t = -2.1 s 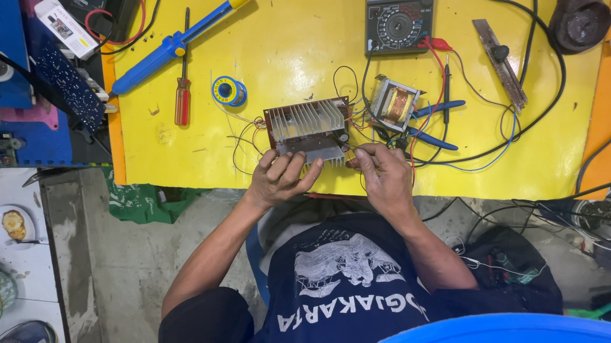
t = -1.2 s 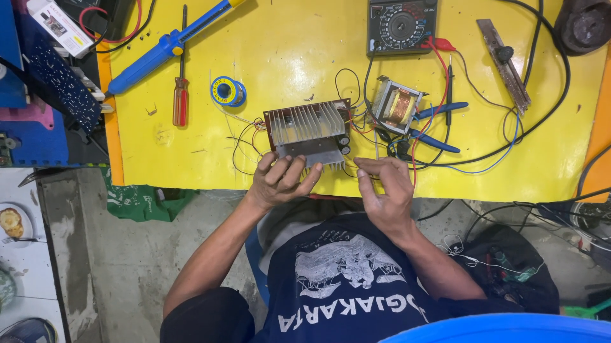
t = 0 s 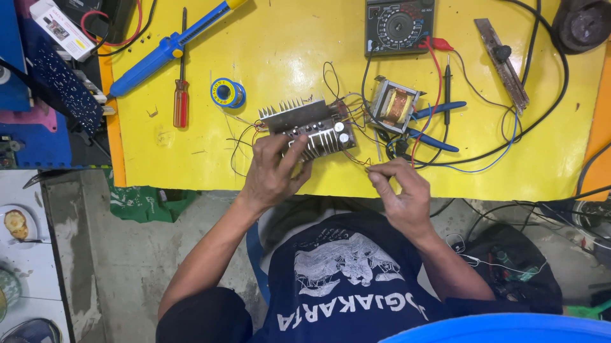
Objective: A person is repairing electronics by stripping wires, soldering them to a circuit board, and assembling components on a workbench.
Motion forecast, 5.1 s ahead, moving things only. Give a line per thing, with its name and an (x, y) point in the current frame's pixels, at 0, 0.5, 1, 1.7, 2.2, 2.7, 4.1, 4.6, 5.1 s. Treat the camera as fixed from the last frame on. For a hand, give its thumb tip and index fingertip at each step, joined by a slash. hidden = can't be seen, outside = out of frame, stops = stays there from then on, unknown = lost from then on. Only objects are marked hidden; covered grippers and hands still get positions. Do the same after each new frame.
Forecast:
circuit board with finned aluminium heatsinks and wires: (308, 131) (307, 112) (317, 132) (313, 123) stops
blue-handled wire cutters: (429, 127) hidden hidden hidden (436, 136) (489, 133) (394, 40) (393, 15) (407, 60)
left hand: (308, 154)/(308, 136) (313, 148)/(289, 93) (367, 117)/(349, 67) (360, 79)/(365, 79) (355, 72)/(360, 58) (335, 57)/(338, 46) (354, 95)/(359, 93) (349, 82)/(341, 73) (340, 75)/(344, 65)
right hand: (376, 172)/(368, 170) (410, 102)/(402, 84) (378, 70)/(376, 54) (432, 67)/(436, 53) (422, 152)/(435, 116) (516, 118)/(520, 94) (364, 69)/(363, 38) (360, 42)/(369, 11) (394, 65)/(388, 34)

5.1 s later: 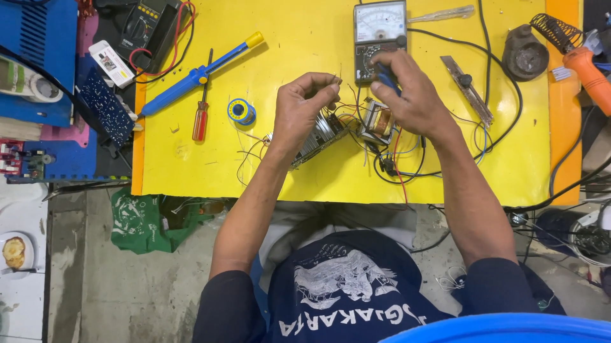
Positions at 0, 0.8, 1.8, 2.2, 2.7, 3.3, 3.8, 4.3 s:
blue-handled wire cutters: (385, 78) (366, 90) (366, 70) (368, 86) (361, 93) (385, 60) (363, 85) (388, 110)
left hand: (335, 91)/(338, 84) (335, 89)/(338, 84) (340, 93)/(344, 88) (337, 94)/(339, 85) (336, 95)/(337, 82) (334, 90)/(336, 80) (326, 83)/(332, 76) (363, 124)/(357, 108)
right hand: (376, 85)/(370, 64) (359, 98)/(346, 72) (344, 80)/(344, 59) (349, 94)/(350, 73) (359, 98)/(342, 70) (370, 61)/(370, 33) (352, 99)/(346, 86) (367, 120)/(369, 106)

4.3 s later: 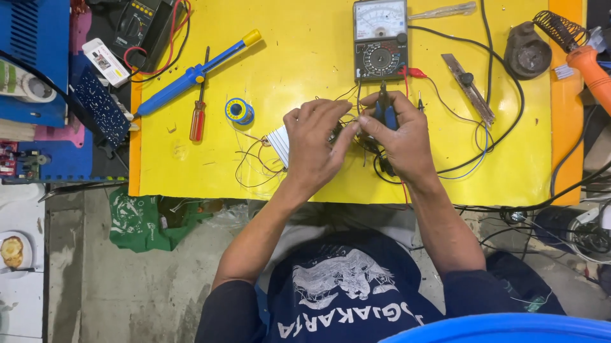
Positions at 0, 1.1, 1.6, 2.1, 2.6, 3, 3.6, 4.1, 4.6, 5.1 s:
blue-handled wire cutters: (385, 109) (395, 126) (422, 105) (381, 122) (399, 123) (387, 115) (364, 133) stops
left hand: (359, 124)/(354, 107) (358, 128)/(367, 122) (344, 126)/(351, 129) (342, 120)/(347, 124) (345, 124)/(350, 123) (353, 118)/(359, 110) (343, 121)/(346, 113) (342, 122)/(345, 115) (342, 121)/(346, 115) (345, 116)/(349, 113)
right hand: (364, 119)/(365, 104) (370, 123)/(371, 121) (404, 95)/(393, 105) (357, 123)/(355, 117) (375, 110)/(375, 107) (365, 109)/(361, 120) (355, 128)/(348, 96) (355, 128)/(346, 93) (356, 122)/(346, 95) (351, 124)/(343, 95)

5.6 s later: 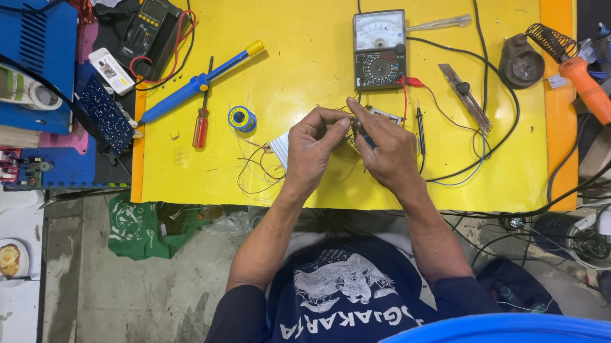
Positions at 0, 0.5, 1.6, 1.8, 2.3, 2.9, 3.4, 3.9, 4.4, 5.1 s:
blue-handled wire cutters: (364, 134) (378, 127) (369, 126) (356, 128) (380, 113) (390, 107) (363, 132) (362, 132) (368, 132) (371, 134)
left hand: (350, 123)/(351, 120) (362, 120)/(362, 114) (323, 98)/(333, 98) (319, 95)/(328, 98) (325, 102)/(334, 105) (346, 118)/(346, 115) (340, 114)/(345, 112) (344, 118)/(348, 117) stops
right hand: (356, 128)/(345, 97) (371, 126)/(352, 108) (347, 121)/(346, 104) (334, 123)/(335, 103) (346, 115)/(355, 98) (365, 100)/(369, 86) (350, 125)/(341, 100) (350, 127)/(341, 99) (355, 126)/(349, 98) (356, 125)/(350, 97)

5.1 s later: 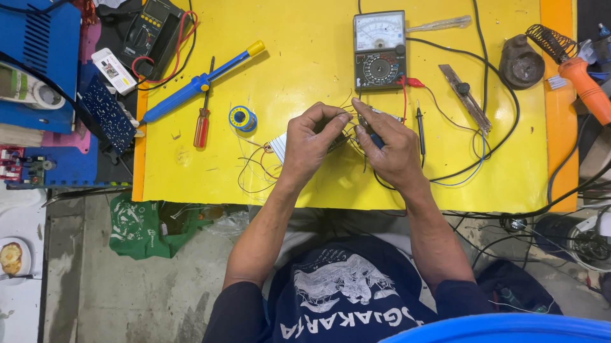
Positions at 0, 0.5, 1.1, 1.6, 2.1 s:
blue-handled wire cutters: (372, 134) (372, 134) (456, 96) (464, 112) (464, 112)
left hand: (345, 122)/(349, 121) (348, 125)/(350, 121) (340, 108)/(349, 109) (286, 90)/(261, 54) (341, 167)/(306, 101)
right hand: (358, 125)/(352, 98) (359, 125)/(350, 99) (441, 88)/(463, 73) (430, 150)/(435, 139) (414, 181)/(427, 164)

